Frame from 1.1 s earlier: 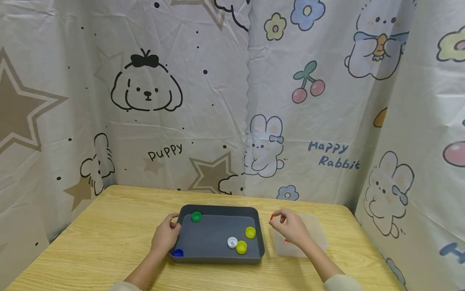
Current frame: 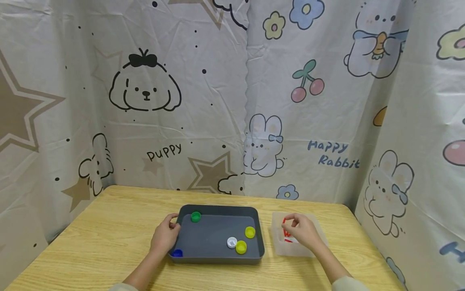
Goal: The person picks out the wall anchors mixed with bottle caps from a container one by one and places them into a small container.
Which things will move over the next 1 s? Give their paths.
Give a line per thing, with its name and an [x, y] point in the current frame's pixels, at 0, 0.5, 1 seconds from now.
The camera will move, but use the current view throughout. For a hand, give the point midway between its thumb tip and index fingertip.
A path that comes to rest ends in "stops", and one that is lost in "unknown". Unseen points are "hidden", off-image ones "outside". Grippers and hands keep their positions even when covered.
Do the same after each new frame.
red wall anchor: [284, 221] [281, 233] [281, 233]

